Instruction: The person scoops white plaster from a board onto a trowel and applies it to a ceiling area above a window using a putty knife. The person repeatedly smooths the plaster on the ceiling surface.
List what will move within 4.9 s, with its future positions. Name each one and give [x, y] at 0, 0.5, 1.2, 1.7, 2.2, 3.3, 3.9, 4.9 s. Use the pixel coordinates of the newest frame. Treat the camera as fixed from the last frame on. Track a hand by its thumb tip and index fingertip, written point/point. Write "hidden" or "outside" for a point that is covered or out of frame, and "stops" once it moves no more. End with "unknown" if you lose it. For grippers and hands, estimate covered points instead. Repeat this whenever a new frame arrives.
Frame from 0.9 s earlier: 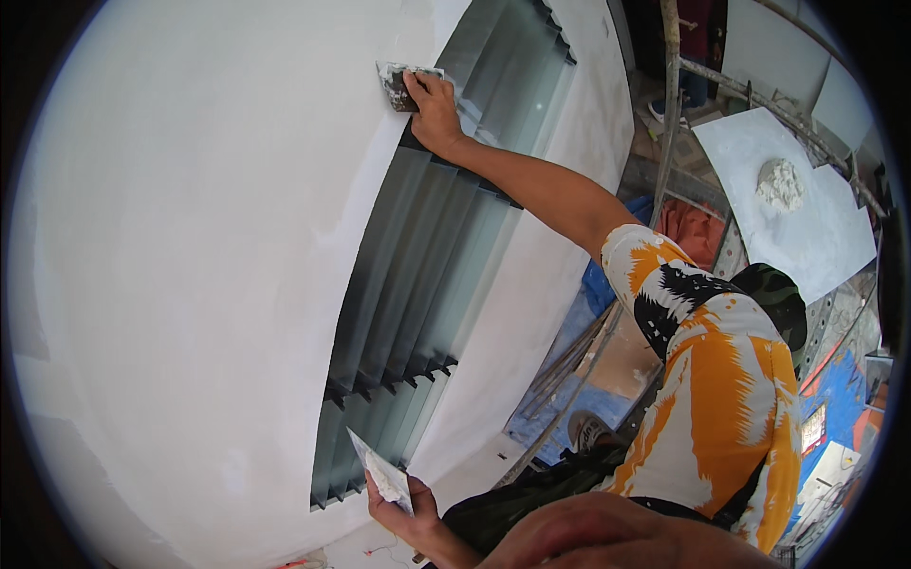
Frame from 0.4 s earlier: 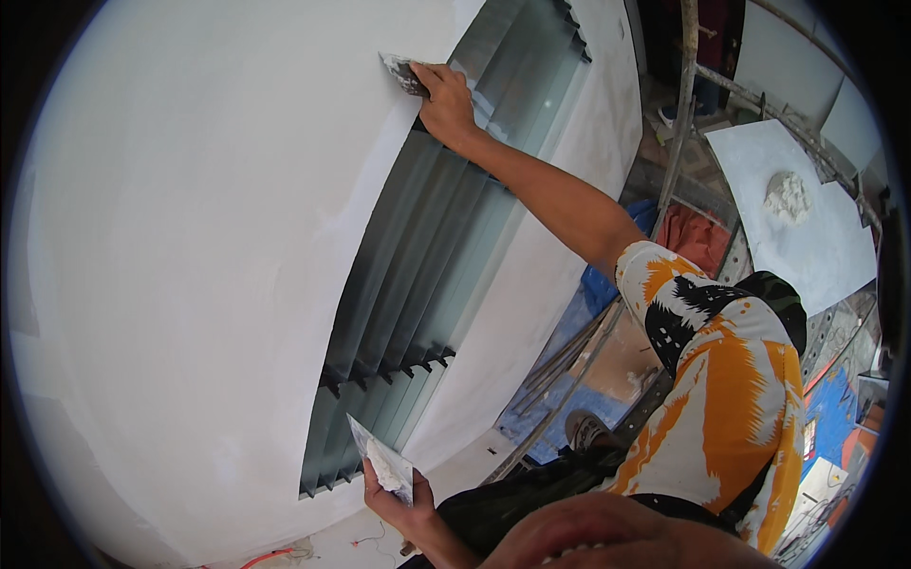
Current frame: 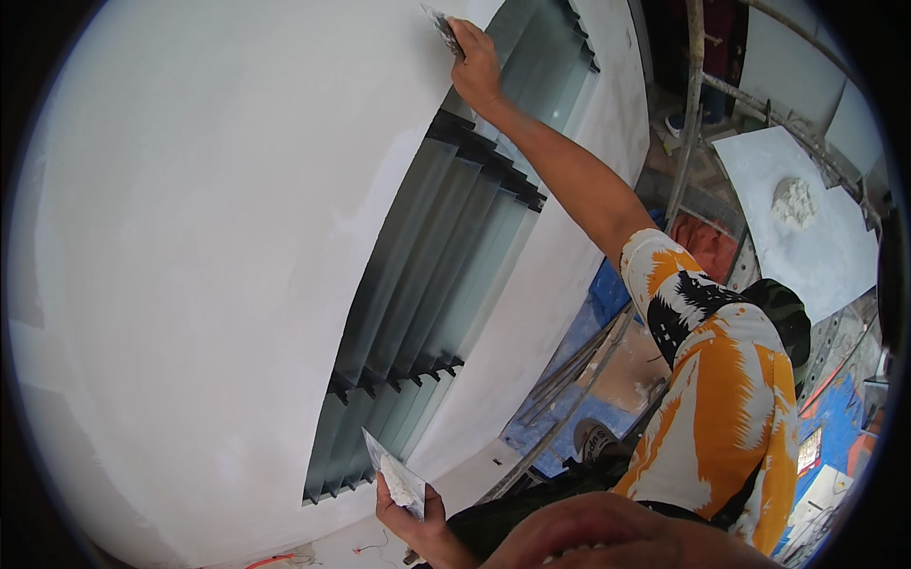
dark plaster-smeared putty knife: [444, 30] [461, 18] [328, 188] [363, 122] [324, 334] [294, 365] [379, 108] [429, 448]
wide steel scraper blade with white plaster: [397, 477] [395, 475] [400, 483] [397, 477] [400, 465] [384, 478] [386, 471] [406, 446]
left hand: [370, 474]/[380, 466] [375, 479]/[383, 468] [376, 480]/[383, 475] [372, 476]/[378, 466] [374, 465]/[377, 449] [357, 490]/[358, 468] [364, 472]/[367, 460] [377, 445]/[377, 431]
right hand: [462, 62]/[448, 29] [471, 39]/[458, 17] [371, 195]/[327, 190] [382, 161]/[365, 124] [351, 336]/[313, 319] [316, 381]/[297, 354] [382, 138]/[378, 106] [438, 413]/[414, 456]

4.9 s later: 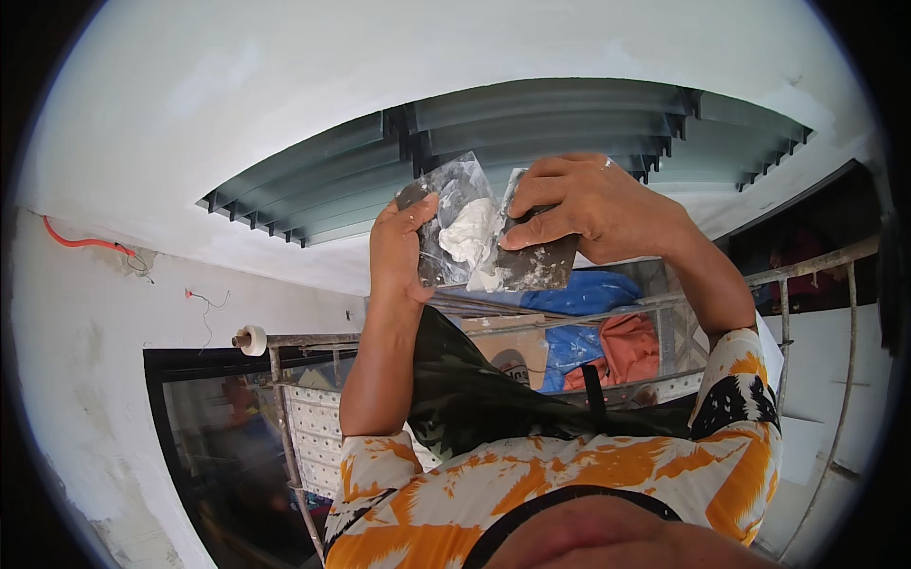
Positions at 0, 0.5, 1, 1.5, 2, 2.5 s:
dark plaster-smeared putty knife: [527, 245] [564, 197] [544, 229] [603, 14] [656, 46] [504, 41]
wide steel scraper blade with white plaster: [451, 223] [412, 195] [454, 214] [433, 225] [411, 235] [408, 231]
left hand: [427, 194]/[435, 183] [381, 187]/[391, 172] [416, 186]/[424, 174] [391, 206]/[403, 184] [373, 215]/[386, 195] [373, 213]/[384, 193]
right hand: [565, 226]/[517, 238] [559, 215]/[527, 206] [584, 209]/[541, 226] [573, 39]/[608, 18] [615, 60]/[640, 34] [496, 80]/[513, 35]

